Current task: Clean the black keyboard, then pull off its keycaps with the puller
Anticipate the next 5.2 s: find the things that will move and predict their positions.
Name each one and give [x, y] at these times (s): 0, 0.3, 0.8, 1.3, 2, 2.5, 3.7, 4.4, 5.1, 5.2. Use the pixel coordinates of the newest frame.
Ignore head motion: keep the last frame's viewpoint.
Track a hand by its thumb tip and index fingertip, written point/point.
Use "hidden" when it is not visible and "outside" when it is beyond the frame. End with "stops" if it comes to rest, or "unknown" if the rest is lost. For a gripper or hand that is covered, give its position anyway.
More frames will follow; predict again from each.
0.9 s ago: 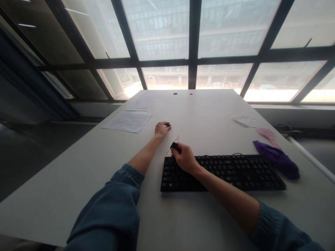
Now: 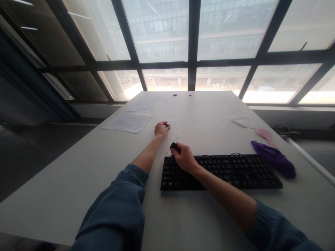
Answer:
black binder clip (keycap puller): [174, 146] [174, 146] [182, 141] [179, 146] [178, 146] [176, 150] [180, 145] stops
black keycap: hidden hidden hidden hidden hidden hidden [175, 154] [176, 154] [172, 127] [172, 126]
left hand: [169, 127]/[167, 122] [169, 127]/[167, 122] [172, 137]/[174, 135] [169, 154]/[176, 152] [169, 156]/[176, 154] [173, 159]/[175, 158] [175, 157]/[176, 148] [174, 156]/[179, 153] [172, 128]/[174, 127] [172, 127]/[173, 126]
right hand: [172, 149]/[173, 153] [172, 149]/[172, 153] [179, 144]/[179, 147] [177, 150]/[178, 154] [177, 150]/[176, 155] [177, 154]/[176, 158] [179, 149]/[179, 153] stops

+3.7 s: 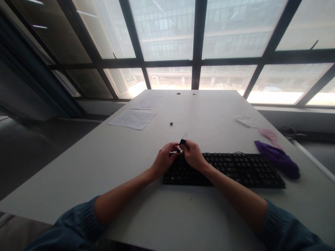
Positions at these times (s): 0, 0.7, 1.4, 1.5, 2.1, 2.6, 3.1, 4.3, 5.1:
black binder clip (keycap puller): [183, 142] [184, 141] [184, 141] [184, 141] [184, 140] [192, 137] [186, 141] [183, 147] [187, 141]
black keycap: [178, 151] [179, 150] [175, 125] stops
left hand: [177, 153]/[179, 145] [177, 152]/[182, 150] [175, 126]/[176, 125] [175, 125]/[176, 124] [175, 124]/[176, 123] [176, 122]/[177, 120] [176, 150]/[184, 150] [181, 156]/[184, 154] [182, 152]/[183, 146]
right hand: [182, 146]/[181, 150] [182, 145]/[182, 150] [183, 145]/[183, 148] [183, 145]/[183, 149] [183, 145]/[183, 149] [189, 138]/[186, 142] [185, 145]/[183, 149] [183, 149]/[184, 154] [186, 145]/[185, 149]

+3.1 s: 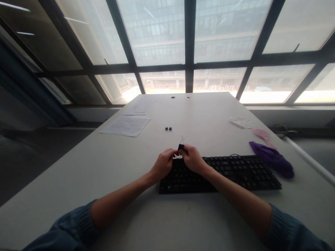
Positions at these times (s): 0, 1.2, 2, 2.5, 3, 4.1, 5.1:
black keycap: hidden hidden hidden [180, 155] [173, 130] stops
left hand: [171, 157]/[179, 157] [177, 162]/[180, 161] [178, 158]/[179, 152] [178, 158]/[182, 157] [173, 132]/[174, 129] [172, 129]/[173, 127] [176, 152]/[183, 150]
right hand: [180, 151]/[178, 155] [179, 156]/[180, 161] [182, 151]/[180, 155] [183, 149]/[183, 154] [184, 148]/[183, 152] [183, 148]/[182, 152] [186, 149]/[186, 154]

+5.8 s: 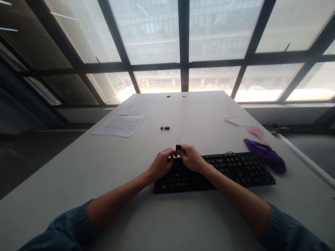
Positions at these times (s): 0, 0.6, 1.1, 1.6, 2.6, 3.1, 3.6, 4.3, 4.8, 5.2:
black binder clip (keycap puller): [178, 147] [175, 152] [177, 152] [180, 148] [185, 142] [184, 142] [184, 143] [192, 138] [184, 145] [183, 146]
black keycap: hidden hidden hidden [177, 154] [171, 130] [171, 128] stops
left hand: [171, 158]/[177, 159] [177, 159]/[179, 160] [179, 157]/[179, 160] [178, 157]/[179, 155] [171, 130]/[171, 129] [172, 128]/[172, 127] [171, 127]/[172, 126] [168, 126]/[172, 124] [175, 152]/[183, 152] [175, 154]/[182, 154]
right hand: [179, 152]/[177, 157] [178, 155]/[178, 161] [178, 155]/[181, 160] [180, 151]/[180, 156] [183, 146]/[182, 149] [183, 146]/[182, 150] [183, 146]/[182, 150] [189, 140]/[187, 144] [183, 148]/[179, 151] [183, 151]/[180, 154]

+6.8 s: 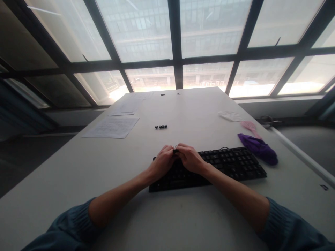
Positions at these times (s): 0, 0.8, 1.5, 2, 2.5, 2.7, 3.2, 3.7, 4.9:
black binder clip (keycap puller): [176, 151] [180, 144] [183, 140] [188, 136] stops
black keycap: hidden [177, 152] [178, 151] [170, 143] [172, 147] [173, 145] [167, 143] [170, 123] [168, 126]
left hand: [178, 155]/[179, 157] [176, 154]/[177, 152] [177, 154]/[180, 149] [171, 144]/[172, 143] [174, 150]/[174, 147] [174, 149]/[173, 146] [168, 147]/[170, 141] [169, 125]/[171, 124] [168, 127]/[170, 119]
right hand: [178, 152]/[179, 159] [179, 147]/[180, 153] [181, 143]/[181, 148] [185, 139]/[183, 144] stops

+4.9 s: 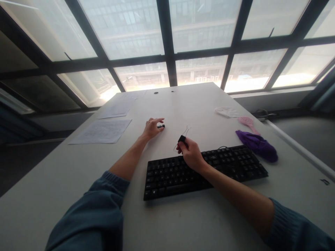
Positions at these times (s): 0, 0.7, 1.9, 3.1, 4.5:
black binder clip (keycap puller): [182, 139] [185, 138] [179, 148] [179, 149] [183, 143]
left hand: [163, 127]/[164, 119] [170, 138]/[175, 134] [174, 159]/[181, 157] [181, 156]/[182, 158] [180, 154]/[181, 153]
right hand: [180, 142]/[178, 147] [182, 142]/[181, 146] [180, 152]/[181, 157] [180, 153]/[184, 158] [183, 147]/[184, 153]

